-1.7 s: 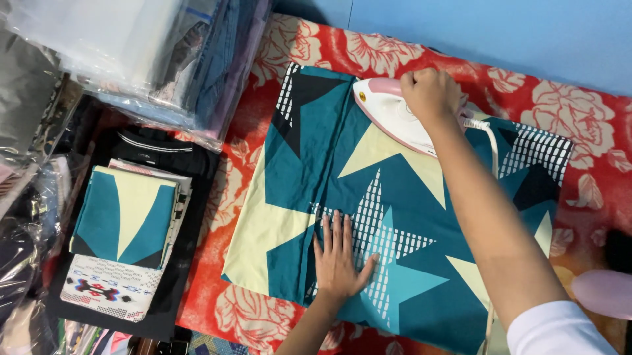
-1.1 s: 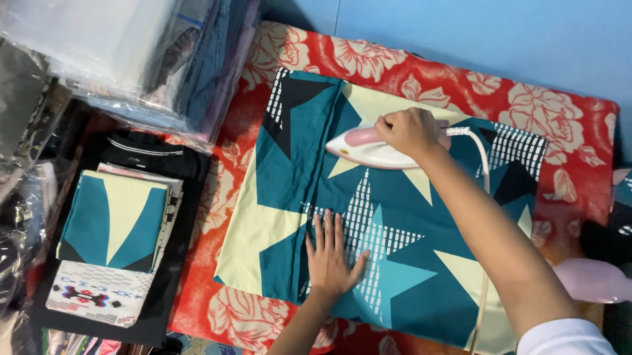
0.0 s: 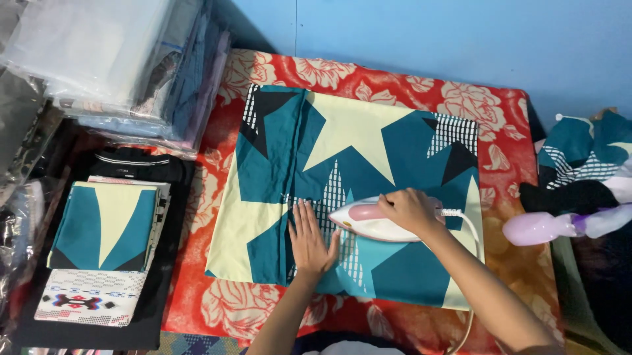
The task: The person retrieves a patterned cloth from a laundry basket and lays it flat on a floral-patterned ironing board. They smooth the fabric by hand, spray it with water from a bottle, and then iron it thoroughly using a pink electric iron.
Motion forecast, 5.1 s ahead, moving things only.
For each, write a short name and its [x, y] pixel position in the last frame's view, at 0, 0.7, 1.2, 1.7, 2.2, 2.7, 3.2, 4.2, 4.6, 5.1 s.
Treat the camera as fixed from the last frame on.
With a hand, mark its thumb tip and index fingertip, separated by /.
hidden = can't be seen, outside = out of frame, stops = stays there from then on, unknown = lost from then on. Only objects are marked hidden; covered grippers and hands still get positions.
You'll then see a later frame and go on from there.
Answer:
pink and white electric iron: [385, 219] [398, 276] [386, 256] [384, 255] [419, 257] [473, 254] [390, 255] [468, 183] [474, 151] [447, 246]
left hand: [340, 230]/[310, 204] [322, 234]/[306, 216] [392, 263]/[383, 247] [389, 269]/[385, 254] [349, 265]/[325, 232] [344, 261]/[323, 229] [337, 258]/[316, 228] [388, 266]/[380, 232] [393, 265]/[384, 230] [399, 269]/[386, 232]
right hand: [383, 195]/[397, 212] [393, 255]/[409, 272] [371, 235]/[377, 224] [373, 240]/[377, 225] [402, 239]/[402, 225] [485, 225]/[492, 225] [383, 235]/[385, 218] [480, 157]/[484, 148] [490, 124]/[495, 114] [447, 222]/[447, 208]

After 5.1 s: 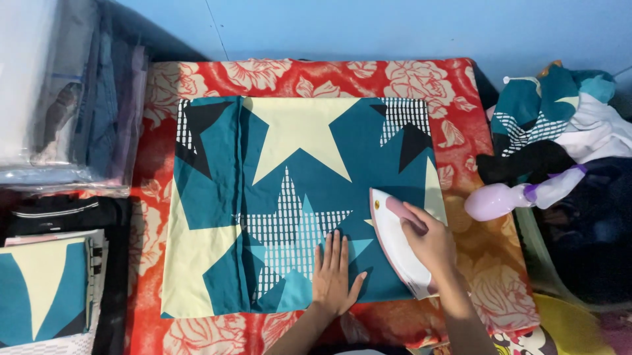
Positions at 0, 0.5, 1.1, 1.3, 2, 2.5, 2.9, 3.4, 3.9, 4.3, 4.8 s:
pink and white electric iron: [408, 242] [384, 138] [338, 130] [319, 127] [278, 137] [280, 151] [281, 171] [268, 175] [280, 162] [279, 133] [294, 183]
teal star-patterned cloth: [304, 200] [304, 200] [304, 200] [304, 200] [300, 193] [306, 198] [311, 198] [316, 200] [315, 196] [314, 193] [318, 197]
left hand: [366, 272]/[347, 237] [377, 281]/[358, 239] [363, 266]/[346, 232] [306, 244]/[281, 218] [219, 231]/[221, 214] [219, 233]/[217, 217] stops
right hand: [404, 218]/[404, 202] [372, 106]/[388, 118] [319, 108]/[337, 114] [300, 101]/[321, 110] [256, 123]/[279, 124] [256, 139]/[281, 140] [257, 162]/[281, 160] [238, 162]/[264, 164] [256, 149]/[277, 146] [250, 113]/[275, 119] [269, 164]/[295, 171]

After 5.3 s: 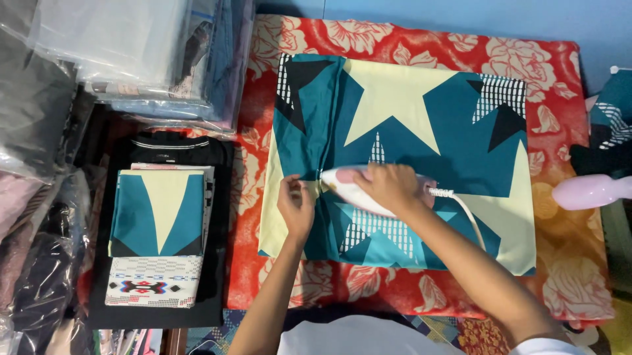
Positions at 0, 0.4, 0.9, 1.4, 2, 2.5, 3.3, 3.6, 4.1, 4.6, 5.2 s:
pink and white electric iron: [377, 190] [407, 213] [425, 257] [330, 250] [295, 226] [305, 233] [319, 238] [321, 235] [320, 235] [325, 231] [325, 231]
left hand: [301, 185]/[299, 176] [300, 216]/[301, 198] [342, 241]/[320, 204] [277, 269]/[252, 244] [243, 260]/[237, 249] [247, 259]/[231, 239] [275, 253]/[257, 223] [277, 252]/[260, 222] stops
right hand: [351, 176]/[372, 185] [381, 203]/[406, 210] [403, 250]/[423, 246] [303, 249]/[316, 226] [261, 217]/[269, 198] [268, 229]/[277, 209] [294, 235]/[297, 212] [296, 225]/[309, 205] [302, 211]/[312, 188] [336, 174]/[337, 173] [326, 177]/[332, 177]

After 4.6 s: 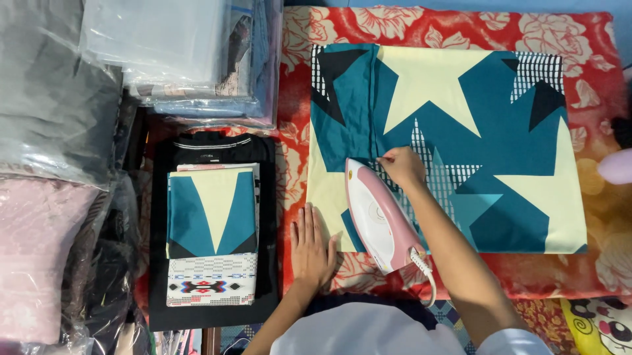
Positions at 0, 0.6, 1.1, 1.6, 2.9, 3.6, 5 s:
pink and white electric iron: [381, 217] [381, 217] [383, 195] [352, 191] [383, 221] [382, 234] [382, 230]
left hand: [337, 237]/[315, 210] [338, 238]/[315, 209] [338, 237]/[315, 210] [341, 237]/[313, 209] [322, 223]/[305, 197] [373, 144]/[379, 143] [380, 163]/[375, 152]
right hand: [382, 159]/[381, 159] [380, 163]/[384, 162] [375, 175]/[385, 151] [323, 180]/[325, 168] [361, 204]/[362, 181] [373, 212]/[383, 185] [373, 206]/[385, 183]

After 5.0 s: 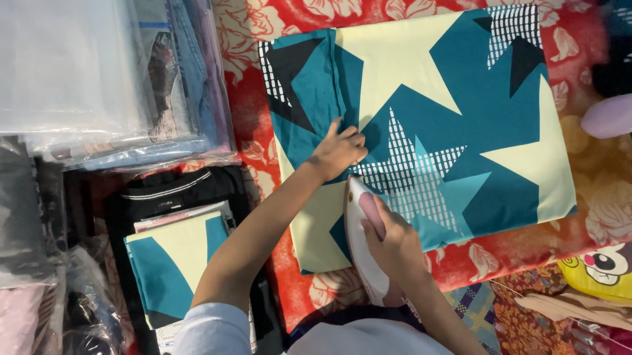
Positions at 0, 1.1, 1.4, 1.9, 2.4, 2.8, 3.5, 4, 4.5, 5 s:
pink and white electric iron: [374, 243] [365, 200] [359, 182] [352, 154] [350, 135] [354, 145] [349, 128] [349, 105] [373, 115] [358, 199]
left hand: [360, 162]/[352, 153] [316, 143]/[313, 119] [314, 141]/[309, 118] [314, 140]/[307, 117] [313, 138]/[306, 115] [312, 136]/[305, 113] [298, 95]/[285, 70] [298, 95]/[285, 69] [290, 95]/[278, 70] [292, 168]/[277, 142]
right hand: [362, 226]/[370, 198] [350, 171]/[356, 148] [345, 152]/[353, 132] [339, 121]/[348, 105] [337, 99]/[347, 84] [339, 111]/[347, 94] [336, 95]/[344, 77] [338, 68]/[347, 52] [365, 75]/[377, 63] [345, 168]/[354, 145]

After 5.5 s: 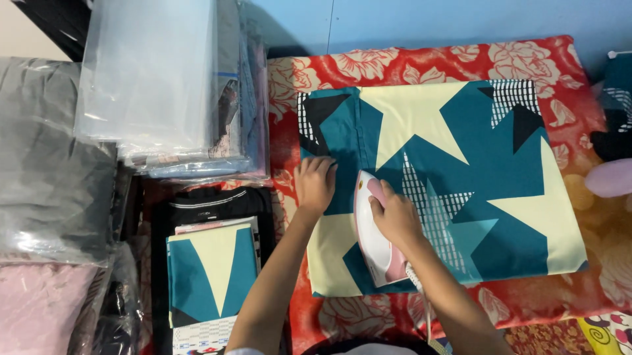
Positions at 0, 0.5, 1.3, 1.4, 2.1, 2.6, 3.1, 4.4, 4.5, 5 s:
pink and white electric iron: [380, 230] [384, 224] [374, 195] [372, 190] [372, 173] [379, 198] [355, 185] [352, 211] [340, 227] [361, 276]
left hand: [338, 168]/[334, 161] [359, 145]/[362, 147] [340, 130]/[347, 114] [340, 125]/[346, 110] [348, 112]/[350, 102] [335, 175]/[318, 153] [369, 276]/[334, 245] [371, 290]/[330, 257] [367, 291]/[327, 261] [336, 305]/[299, 285]
right hand: [370, 199]/[381, 182] [371, 200]/[381, 184] [363, 168]/[374, 156] [360, 165]/[370, 152] [364, 148]/[374, 137] [365, 176]/[364, 159] [324, 169]/[345, 168] [321, 203]/[333, 200] [311, 221]/[321, 217] [325, 279]/[334, 271]

